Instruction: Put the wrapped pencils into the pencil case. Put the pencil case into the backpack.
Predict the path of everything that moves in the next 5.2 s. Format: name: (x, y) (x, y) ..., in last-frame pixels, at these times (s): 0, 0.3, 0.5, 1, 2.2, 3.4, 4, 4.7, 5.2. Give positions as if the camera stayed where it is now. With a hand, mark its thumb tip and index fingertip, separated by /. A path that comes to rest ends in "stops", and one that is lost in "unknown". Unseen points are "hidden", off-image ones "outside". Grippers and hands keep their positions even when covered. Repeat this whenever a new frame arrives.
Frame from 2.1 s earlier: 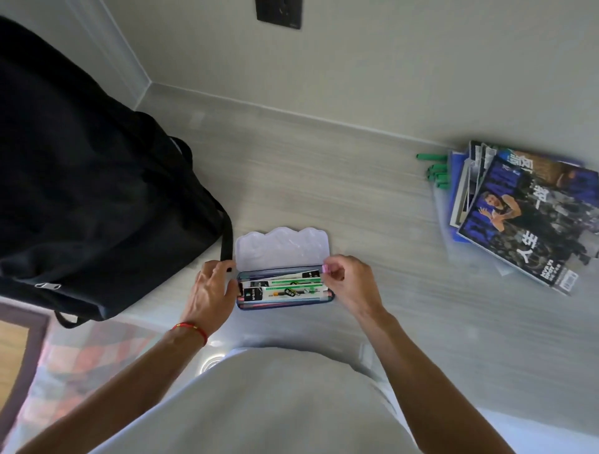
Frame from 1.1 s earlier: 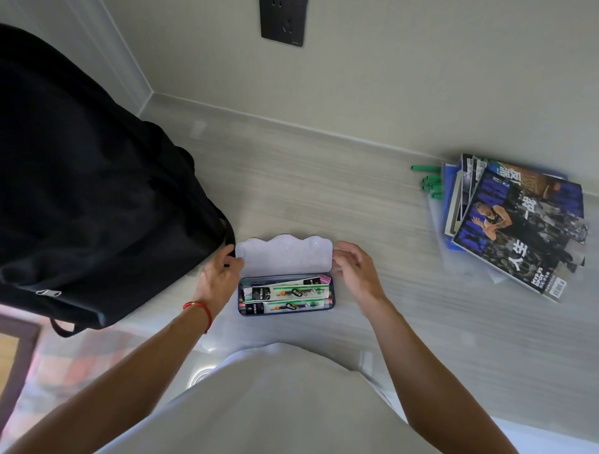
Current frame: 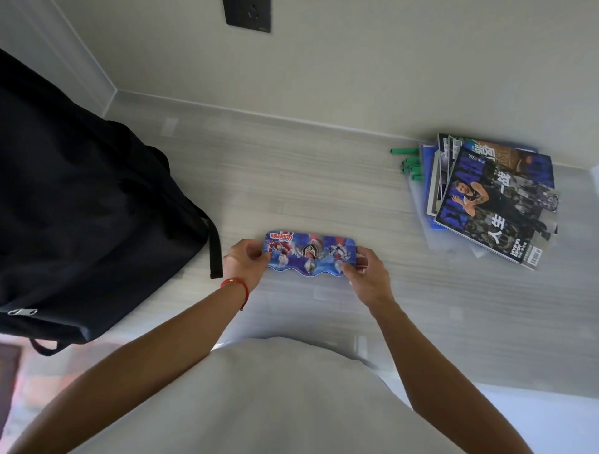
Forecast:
black Nike backpack: (84, 215) (84, 215) (84, 215) (84, 215) (84, 215) outside outside outside outside
left hand: (268, 254)/(264, 247) (279, 256)/(264, 252) (279, 261)/(264, 255) (277, 260)/(264, 259) (113, 356)/(131, 332) outside outside outside outside
right hand: (340, 263)/(351, 253) (328, 268)/(347, 261) (331, 272)/(351, 261) (330, 271)/(352, 261) (190, 333)/(182, 324) outside outside outside outside

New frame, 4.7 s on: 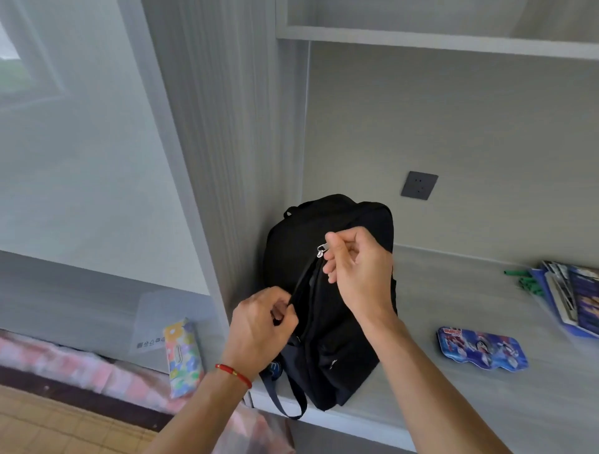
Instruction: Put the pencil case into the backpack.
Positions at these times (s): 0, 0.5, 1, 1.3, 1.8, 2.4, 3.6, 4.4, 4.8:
blue cartoon tin pencil case: (482, 349) (482, 349) (482, 349) (482, 349) (482, 349) (482, 349) (480, 340) (468, 335) (456, 330)
black Nike backpack: (329, 300) (333, 298) (335, 298) (333, 298) (344, 291) (324, 294) (316, 288) (310, 299) (307, 298)
left hand: (289, 307)/(290, 310) (323, 254)/(330, 240) (357, 214)/(358, 207) (351, 203)/(357, 204) (344, 200)/(348, 198) (336, 214)/(350, 206) (378, 315)/(390, 308) (367, 297)/(341, 302) (364, 300)/(340, 299)
right hand: (331, 235)/(332, 243) (354, 225)/(355, 229) (394, 204)/(393, 209) (399, 227)/(395, 232) (401, 244)/(392, 247) (396, 347)/(394, 345) (477, 380)/(469, 343) (471, 372)/(460, 341) (464, 369)/(452, 337)

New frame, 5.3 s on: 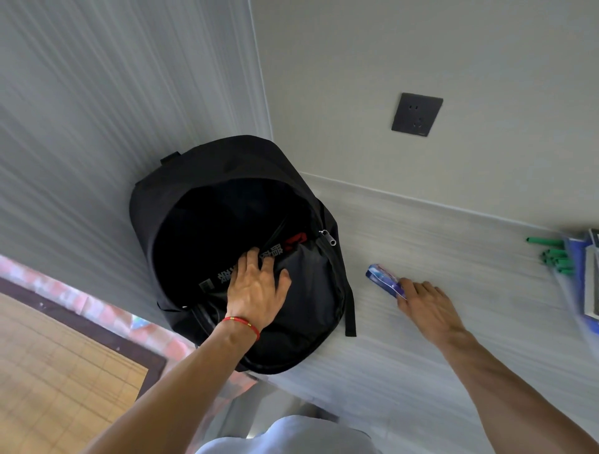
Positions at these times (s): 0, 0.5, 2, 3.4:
blue cartoon tin pencil case: (391, 285) (393, 280) (206, 247) hidden
left hand: (283, 271)/(267, 264) (284, 270)/(267, 261) (262, 269)/(254, 256) (234, 254)/(242, 248)
right hand: (408, 304)/(414, 292) (400, 290)/(405, 283) (246, 235)/(233, 232) (305, 208)/(306, 215)

